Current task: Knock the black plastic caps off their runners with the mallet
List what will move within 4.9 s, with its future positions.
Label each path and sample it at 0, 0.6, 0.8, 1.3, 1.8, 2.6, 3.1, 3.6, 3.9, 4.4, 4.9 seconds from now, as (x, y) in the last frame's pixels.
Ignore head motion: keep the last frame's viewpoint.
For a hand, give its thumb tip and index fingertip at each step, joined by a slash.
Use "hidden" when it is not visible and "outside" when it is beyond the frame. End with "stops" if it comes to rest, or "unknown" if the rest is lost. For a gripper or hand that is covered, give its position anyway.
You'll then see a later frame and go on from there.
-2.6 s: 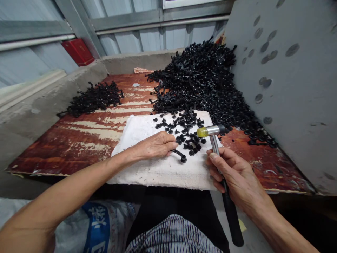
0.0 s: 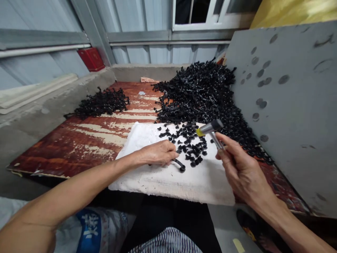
yellow-tipped mallet: (222, 151) (244, 164) (244, 167) (244, 168) (245, 168) (246, 165) (244, 162) (244, 166) (245, 166) (247, 167) (245, 165)
bunch of loose black plastic caps: (188, 141) (197, 141) (190, 138) (185, 141) (185, 141) (179, 137) (179, 137) (181, 139) (181, 138) (182, 137) (181, 140)
left hand: (179, 155)/(170, 162) (194, 139)/(195, 131) (202, 158)/(204, 144) (152, 163)/(161, 151) (168, 160)/(167, 143) (173, 173)/(179, 150) (162, 175)/(172, 156) (181, 177)/(185, 157) (182, 175)/(186, 155) (191, 164)/(192, 146) (183, 188)/(191, 166)
right hand: (218, 151)/(213, 137) (232, 142)/(233, 138) (231, 145)/(232, 139) (233, 146)/(234, 141) (231, 147)/(233, 141) (235, 143)/(230, 140) (234, 142)/(228, 139) (232, 145)/(229, 142) (233, 146)/(231, 143) stops

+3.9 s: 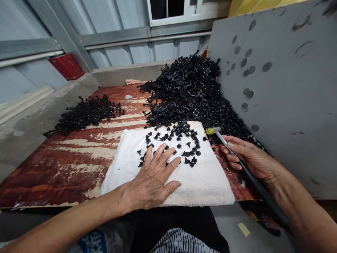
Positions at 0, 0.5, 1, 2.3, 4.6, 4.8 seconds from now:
yellow-tipped mallet: (240, 162) (242, 163) (240, 161) (232, 155) stops
left hand: (178, 182)/(180, 159) (186, 168)/(186, 149) (181, 196)/(187, 171) (143, 141)/(148, 134) (157, 119)/(158, 116) (156, 102)/(155, 106)

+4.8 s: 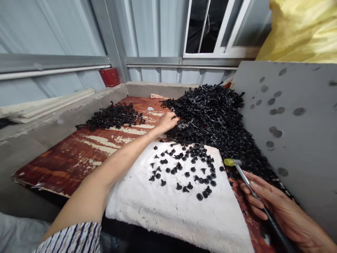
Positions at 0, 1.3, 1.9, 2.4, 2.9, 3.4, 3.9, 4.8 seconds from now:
yellow-tipped mallet: (258, 199) (216, 241) (188, 221) (187, 200) (184, 197) (195, 222) (197, 222) (199, 220)
black plastic runner: hidden (189, 230) (163, 230) (142, 208) (140, 206) (147, 201) stops
left hand: (178, 120)/(177, 124) outside (166, 216)/(161, 229) (154, 192)/(146, 203) (151, 193)/(143, 202) (155, 187)/(150, 198) stops
right hand: (246, 183)/(243, 174) (201, 227)/(200, 226) (175, 211)/(177, 215) (190, 209)/(176, 184) (188, 205)/(172, 180) (193, 218)/(185, 198) (192, 219)/(186, 196) (195, 216)/(181, 186)

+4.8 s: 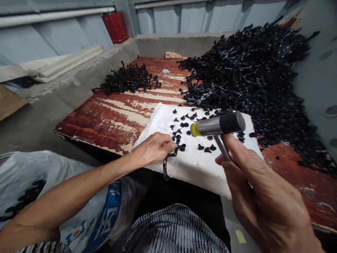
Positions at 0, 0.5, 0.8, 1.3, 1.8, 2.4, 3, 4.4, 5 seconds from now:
yellow-tipped mallet: (234, 169) (215, 158) (214, 161) (214, 170) (215, 169) (212, 162) (204, 160) (214, 174) (203, 144)
black plastic runner: (168, 156) (168, 156) (166, 156) (161, 147) (162, 138) (184, 163) (169, 143) (168, 137) (167, 137)
left hand: (176, 145)/(169, 152) (175, 145)/(168, 153) (173, 147)/(169, 153) (173, 143)/(174, 145) (166, 135)/(172, 137) (177, 157)/(186, 158) (178, 142)/(168, 139) (172, 133)/(167, 134) (172, 133)/(167, 132)
right hand: (224, 168)/(218, 135) (219, 169)/(202, 139) (215, 166)/(200, 139) (208, 160)/(201, 149) (209, 161)/(202, 152) (197, 151)/(202, 153) (194, 146)/(196, 149) (210, 165)/(204, 155) (207, 151)/(188, 125)

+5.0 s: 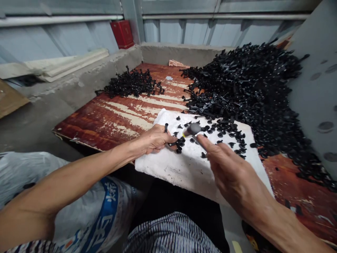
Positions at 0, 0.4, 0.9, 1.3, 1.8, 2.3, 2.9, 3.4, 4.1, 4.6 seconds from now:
yellow-tipped mallet: (211, 153) (226, 155) (213, 153) (203, 151) (193, 141) (199, 140) (208, 143) (210, 153) (214, 170) (214, 170)
black plastic runner: (172, 143) (172, 143) (168, 143) (164, 154) (163, 152) (165, 153) (163, 142) (160, 133) (165, 131) (166, 136)
left hand: (177, 139)/(172, 138) (177, 140)/(172, 139) (175, 144)/(170, 141) (169, 162)/(178, 150) (169, 161)/(176, 147) (172, 160)/(177, 144) (172, 150)/(175, 139) (170, 138)/(163, 137) (173, 130)/(166, 131) (170, 136)/(161, 142)
right hand: (214, 161)/(197, 134) (213, 156)/(207, 129) (214, 157)/(199, 135) (201, 157)/(189, 137) (190, 145)/(179, 129) (195, 140)/(184, 124) (209, 145)/(197, 129) unknown

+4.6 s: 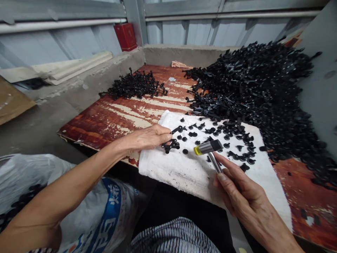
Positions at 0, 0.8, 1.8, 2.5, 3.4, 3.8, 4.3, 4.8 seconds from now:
yellow-tipped mallet: (222, 176) (223, 177) (222, 177) (209, 147) (214, 140) (205, 143) (217, 164) (222, 174)
black plastic runner: (171, 139) (170, 143) (171, 143) (172, 145) (172, 144) (170, 142) (181, 150) (176, 158)
left hand: (175, 139)/(166, 145) (175, 135)/(173, 143) (174, 135)/(169, 142) (172, 135)/(169, 143) (173, 136)/(170, 143) (172, 135)/(168, 142) (171, 139)/(166, 148) (179, 151)/(176, 159)
right hand: (217, 173)/(210, 155) (218, 175)/(211, 155) (218, 174)/(211, 155) (210, 149)/(195, 128) (206, 145)/(195, 123) (200, 143)/(189, 132) (198, 151)/(204, 158) (209, 166)/(207, 174)

